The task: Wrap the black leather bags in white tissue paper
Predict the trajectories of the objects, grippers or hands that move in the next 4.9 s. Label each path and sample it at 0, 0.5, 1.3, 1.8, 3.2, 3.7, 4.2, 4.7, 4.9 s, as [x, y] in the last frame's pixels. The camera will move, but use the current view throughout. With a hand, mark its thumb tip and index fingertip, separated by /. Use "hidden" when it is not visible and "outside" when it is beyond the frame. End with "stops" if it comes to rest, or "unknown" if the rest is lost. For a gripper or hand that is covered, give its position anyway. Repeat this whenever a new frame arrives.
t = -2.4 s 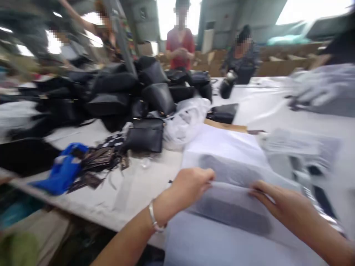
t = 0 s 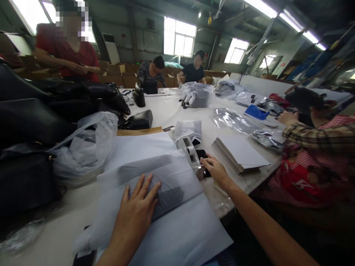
black leather bag in tissue: [153, 185] [152, 186] [151, 186] [150, 185] [151, 188] [150, 188] [147, 191] [141, 193] [140, 193]
white tissue paper sheet: [150, 187] [149, 187] [149, 188] [148, 187] [149, 191] [148, 190] [145, 192] [140, 193] [139, 193]
piece of clear tape: hidden [199, 163] [207, 177] [171, 166] [164, 165] stops
piece of clear tape: hidden hidden hidden hidden [202, 164] [205, 172] [194, 176] [135, 177] [135, 176]
left hand: [152, 197]/[160, 183] [152, 198]/[159, 182] [153, 198]/[159, 182] [152, 198]/[159, 181] [152, 198]/[158, 182] [152, 198]/[158, 182] [131, 191]/[147, 172] [133, 185]/[132, 159] [131, 186]/[130, 159]
right hand: [202, 158]/[201, 162] [203, 162]/[203, 163] [209, 177]/[210, 180] [173, 175]/[177, 174] [206, 168]/[205, 167] [205, 175]/[205, 175] [198, 178]/[194, 176] [139, 184]/[144, 178] [137, 184]/[144, 174]

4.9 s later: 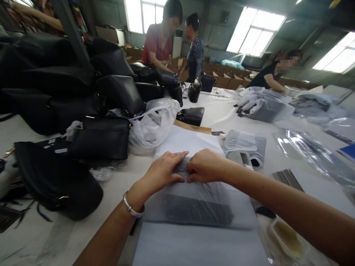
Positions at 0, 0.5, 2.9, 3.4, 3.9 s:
black leather bag in tissue: [197, 195] [200, 193] [287, 138] [296, 143] [296, 143]
white tissue paper sheet: [197, 195] [200, 194] [288, 136] [297, 141] [297, 141]
tissue-wrapped bag: [245, 147] [245, 147] [245, 147] [248, 142] [272, 145]
right hand: [189, 181]/[196, 174] [197, 162]/[203, 155] [292, 138]/[301, 134] [254, 152]/[264, 147] [281, 158]/[276, 152]

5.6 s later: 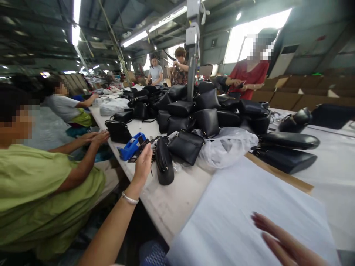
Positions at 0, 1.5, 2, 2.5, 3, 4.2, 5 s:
black leather bag with tag: [164, 163] [272, 234] [255, 240] [255, 230] [255, 234] stops
left hand: [152, 151]/[151, 145] [198, 185]/[213, 183] [193, 214]/[216, 207] [234, 242]/[262, 234] [227, 238]/[261, 233] [224, 222]/[257, 233] [226, 223]/[256, 233]
right hand: [263, 237]/[256, 217] outside outside unknown

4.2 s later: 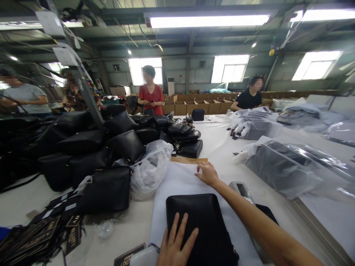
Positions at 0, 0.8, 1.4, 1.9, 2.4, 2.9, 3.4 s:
black leather bag with tag: [199, 228] [199, 226] [200, 232] [198, 236] [198, 236] [201, 230] [197, 230]
white tissue paper sheet: [191, 214] [191, 211] [193, 213] [197, 186] [196, 209] [196, 210] [195, 234]
left hand: [178, 246]/[198, 229] [179, 244]/[197, 229] [185, 246]/[190, 215] [174, 187]/[182, 186] [171, 241]/[179, 236] [200, 261]/[203, 234] outside/[203, 242]
right hand: [196, 174]/[197, 172] [198, 164]/[197, 161] [205, 172]/[200, 169] [226, 201]/[216, 196] [233, 235]/[222, 230] [242, 254]/[228, 248] outside

